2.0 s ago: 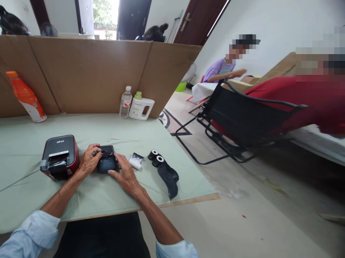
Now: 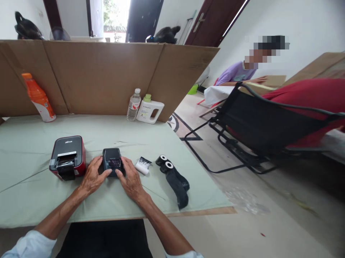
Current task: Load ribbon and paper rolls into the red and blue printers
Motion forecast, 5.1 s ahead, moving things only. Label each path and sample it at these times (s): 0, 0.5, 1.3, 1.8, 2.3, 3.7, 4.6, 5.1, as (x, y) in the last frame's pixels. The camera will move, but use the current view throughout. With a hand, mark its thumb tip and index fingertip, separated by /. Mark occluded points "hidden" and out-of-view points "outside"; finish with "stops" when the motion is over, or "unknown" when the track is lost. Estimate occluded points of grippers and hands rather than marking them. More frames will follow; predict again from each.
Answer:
left hand: (109, 169)/(106, 157) (109, 169)/(106, 159) (109, 170)/(106, 158) (109, 171)/(105, 159) (109, 171)/(105, 159) (109, 171)/(105, 158) (107, 169)/(105, 156) (100, 157)/(102, 154)
right hand: (118, 169)/(119, 156) (117, 170)/(119, 156) (115, 171)/(118, 157) (115, 171)/(119, 156) (115, 172)/(119, 156) (115, 165)/(113, 150) stops

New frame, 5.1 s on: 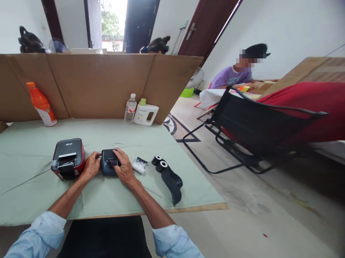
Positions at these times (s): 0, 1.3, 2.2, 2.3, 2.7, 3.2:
left hand: (99, 158)/(102, 156) (102, 159)/(102, 151) (105, 159)/(109, 150) (106, 159)/(109, 151) (106, 155)/(110, 150) (106, 152)/(111, 148)
right hand: (115, 165)/(111, 151) (116, 166)/(112, 150) (114, 154)/(110, 152) (114, 153)/(110, 153) (115, 149)/(111, 150) (131, 161)/(130, 153)

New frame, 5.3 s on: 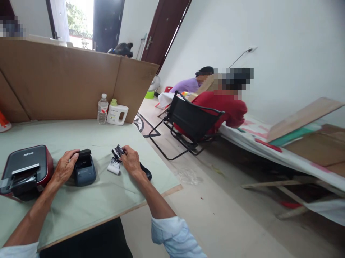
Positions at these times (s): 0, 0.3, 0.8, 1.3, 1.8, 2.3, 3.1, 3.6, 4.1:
white paper roll: (114, 167) (114, 167) (112, 167) (112, 171) (111, 171) (104, 174) (79, 167) (79, 168) hidden
right hand: (121, 154)/(118, 152) (118, 149)/(116, 146) (115, 165)/(117, 163) (111, 171)/(114, 166) (114, 169)/(115, 171) (109, 169)/(111, 176) (91, 171)/(83, 168) (87, 171)/(85, 173) (85, 171)/(84, 173)

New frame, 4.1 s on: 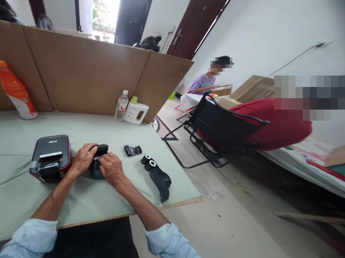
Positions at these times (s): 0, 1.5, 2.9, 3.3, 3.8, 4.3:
left hand: (96, 147)/(99, 145) (95, 160)/(100, 154) (96, 158)/(100, 154) (96, 158)/(100, 154) (99, 156)/(103, 150) (99, 158)/(103, 151)
right hand: (100, 164)/(99, 165) (103, 173)/(105, 156) (100, 179)/(104, 153) (100, 179)/(104, 153) (99, 178)/(104, 150) (99, 178)/(105, 151)

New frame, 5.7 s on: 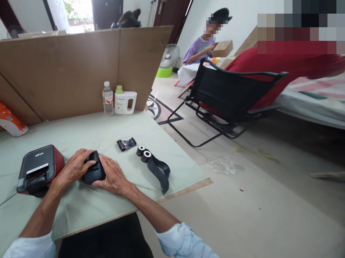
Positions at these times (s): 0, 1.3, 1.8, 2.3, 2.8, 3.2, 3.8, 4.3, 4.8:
small blue printer: (93, 168) (94, 168) (94, 168) (93, 165) (104, 140) (115, 133) (114, 138) stops
red and black printer: (41, 170) (41, 170) (41, 170) (41, 170) (41, 170) (41, 170) (41, 170) (41, 170) (56, 175)
small glossy black ribbon piece: (127, 144) (127, 144) (127, 144) (125, 142) (120, 151) (123, 150) (123, 151) (119, 157) (119, 157)
left hand: (94, 160)/(96, 153) (91, 166)/(89, 153) (91, 185)/(88, 155) (91, 179)/(90, 152) (106, 153)/(98, 128) (117, 144)/(113, 123) (112, 165)/(116, 147) (32, 188)/(15, 173) (59, 197)/(41, 171)
right hand: (92, 186)/(97, 155) (93, 186)/(94, 156) (94, 188)/(96, 156) (117, 151)/(119, 144) (122, 157)/(120, 154) (122, 158)/(119, 153) (122, 159)/(120, 153) (79, 183)/(77, 164) (68, 190)/(64, 171)

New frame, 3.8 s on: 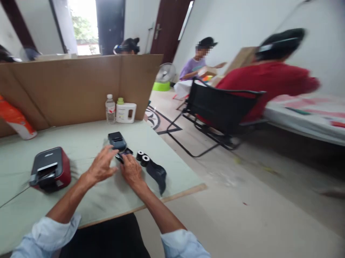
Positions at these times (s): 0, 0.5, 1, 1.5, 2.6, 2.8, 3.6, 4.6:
red and black printer: (51, 169) (51, 169) (63, 174) (83, 177) (82, 175) stops
roll with black ribbon strip: (47, 181) (47, 181) (47, 181) (47, 181) (47, 181) (47, 181) (47, 181) (80, 176)
left hand: (115, 167)/(119, 150) (43, 183)/(28, 169) (65, 194)/(50, 169) (70, 196)/(72, 173) (72, 190)/(72, 182) (72, 190)/(72, 183) (67, 166)/(73, 156) (72, 169)/(79, 165)
right hand: (123, 163)/(121, 157) (83, 183)/(82, 165) (74, 188)/(71, 170) (90, 188)/(94, 164) (93, 184)/(88, 168) (93, 184)/(88, 167) (89, 183)/(84, 165) (88, 169)/(86, 170)

